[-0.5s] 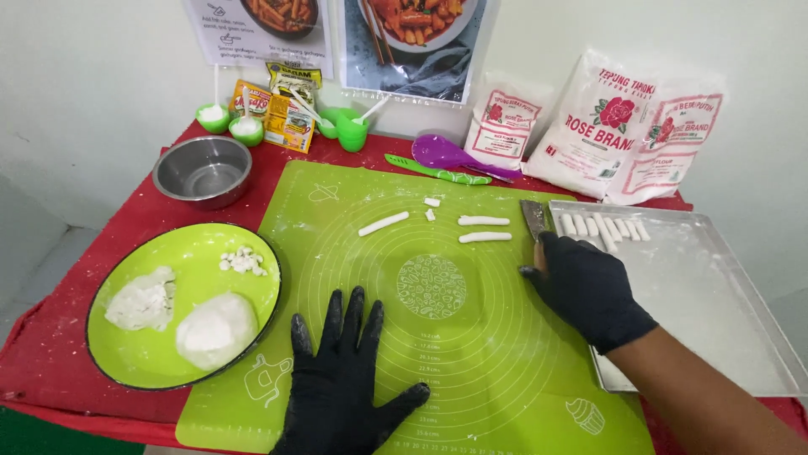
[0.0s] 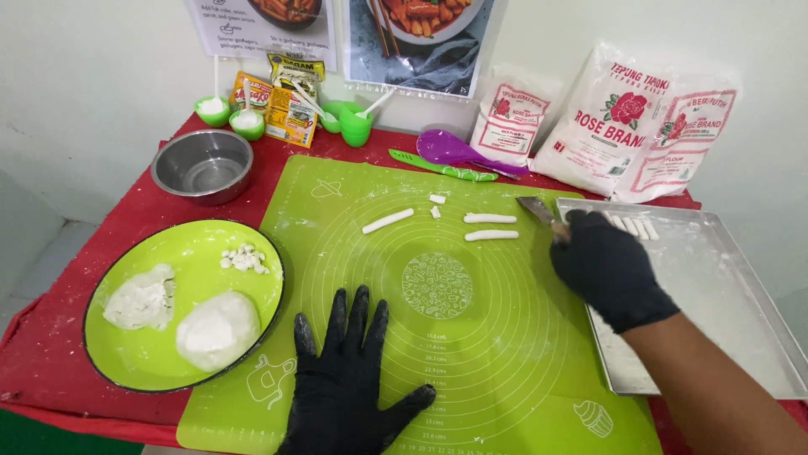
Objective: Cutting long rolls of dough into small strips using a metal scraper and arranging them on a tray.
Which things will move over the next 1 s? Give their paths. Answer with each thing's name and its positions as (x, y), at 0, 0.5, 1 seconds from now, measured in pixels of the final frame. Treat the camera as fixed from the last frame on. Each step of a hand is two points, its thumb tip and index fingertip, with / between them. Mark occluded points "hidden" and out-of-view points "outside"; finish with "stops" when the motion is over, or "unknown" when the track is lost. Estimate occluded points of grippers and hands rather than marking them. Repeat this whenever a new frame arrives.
metal scraper with wooden handle: (550, 221) (597, 189) (578, 194)
right hand: (556, 229)/(567, 237) (622, 162)/(622, 170) (591, 176)/(601, 179)

